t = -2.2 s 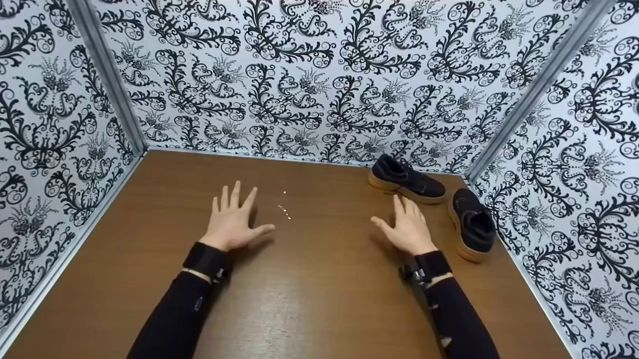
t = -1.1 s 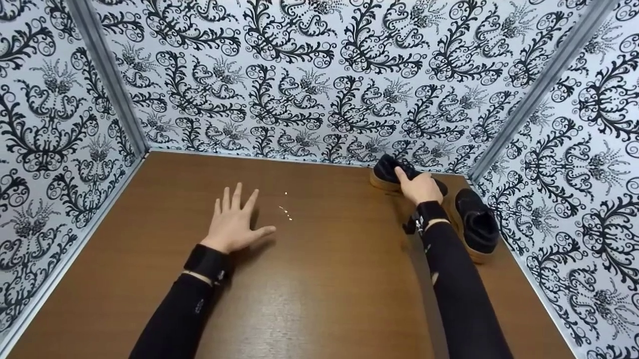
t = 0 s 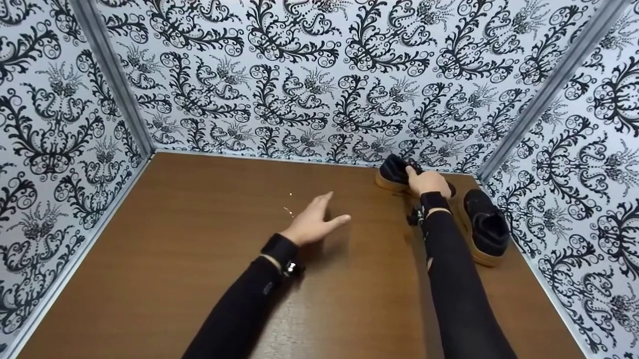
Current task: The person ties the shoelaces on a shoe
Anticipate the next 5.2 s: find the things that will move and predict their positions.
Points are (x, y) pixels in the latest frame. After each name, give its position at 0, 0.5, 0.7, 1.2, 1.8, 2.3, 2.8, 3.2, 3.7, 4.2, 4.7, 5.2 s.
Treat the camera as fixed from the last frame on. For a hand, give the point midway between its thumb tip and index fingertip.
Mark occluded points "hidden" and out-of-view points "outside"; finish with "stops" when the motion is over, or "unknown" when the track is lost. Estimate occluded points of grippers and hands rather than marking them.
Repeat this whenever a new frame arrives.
black shoe with tan sole: (411, 179) (412, 180) (412, 180) (408, 187) (400, 191) (380, 193) (351, 200) (344, 206) (340, 210) (340, 210) (338, 216) (336, 221)
right hand: (417, 179) (417, 181) (415, 179) (421, 183) (418, 181) (399, 180) (368, 189) (361, 195) (356, 201) (357, 203) (356, 208) (355, 215)

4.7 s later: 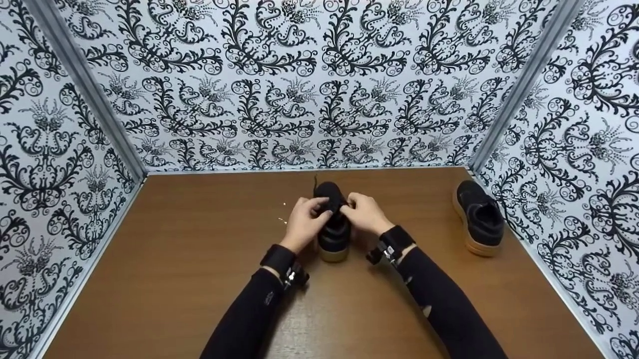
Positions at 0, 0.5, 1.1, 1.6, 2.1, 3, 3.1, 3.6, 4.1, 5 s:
black shoe with tan sole: (332, 221) (330, 227) (329, 227) (329, 234) (328, 240) stops
left hand: (331, 208) (324, 209) (284, 201) (314, 226) (322, 236) (331, 227) (331, 227) (315, 218) (297, 204) (312, 231)
right hand: (349, 212) (348, 218) (348, 221) (347, 226) (348, 234) (338, 223) (340, 221) (350, 213) (365, 200) (349, 222)

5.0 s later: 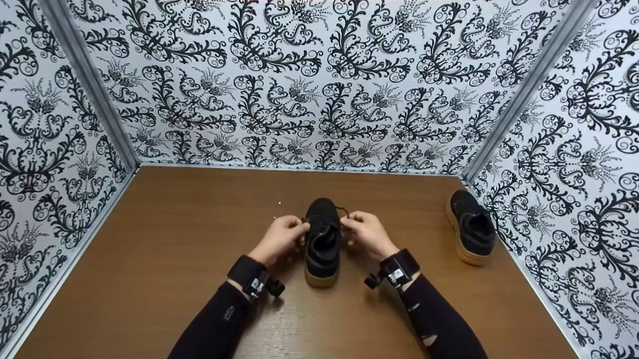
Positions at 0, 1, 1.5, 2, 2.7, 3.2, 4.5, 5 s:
black shoe with tan sole: (323, 242) (319, 255) (320, 268) stops
left hand: (307, 232) (306, 245) (306, 258) (300, 239) (289, 196) (304, 197) (328, 211) (336, 214)
right hand: (344, 224) (339, 239) (340, 250) (348, 239) (358, 202) (364, 191) (362, 189) (358, 190)

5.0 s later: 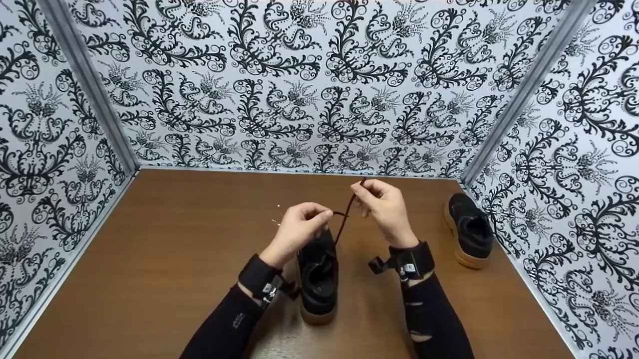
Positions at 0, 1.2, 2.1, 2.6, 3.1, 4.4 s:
right hand: (356, 193) (353, 191) (346, 211) (357, 203) (351, 208) (335, 225)

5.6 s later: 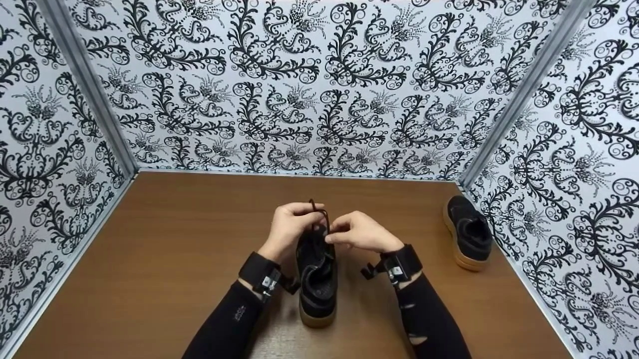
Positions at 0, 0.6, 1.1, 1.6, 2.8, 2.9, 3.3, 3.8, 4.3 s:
left hand: (325, 213) (324, 215) (324, 214) (312, 222) (290, 255) (295, 252) (316, 258) (309, 264) (308, 268)
right hand: (328, 242) (328, 239) (330, 237) (354, 223) (345, 251) (338, 253) (335, 257) (356, 255) (347, 258)

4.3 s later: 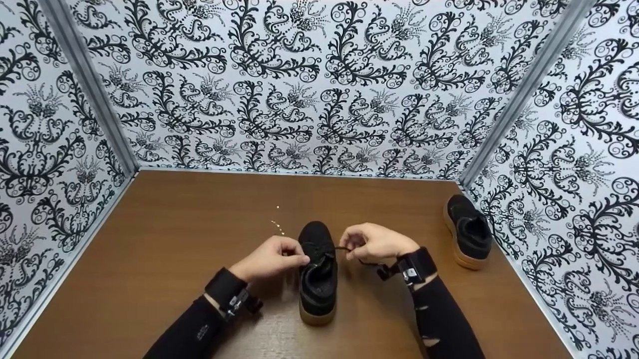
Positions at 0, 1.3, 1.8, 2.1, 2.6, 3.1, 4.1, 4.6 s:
left hand: (308, 266) (305, 265) (300, 266) (300, 266) (297, 255) stops
right hand: (347, 257) (349, 259) (348, 258) (347, 259) (347, 259) (348, 260) (330, 229) (331, 242)

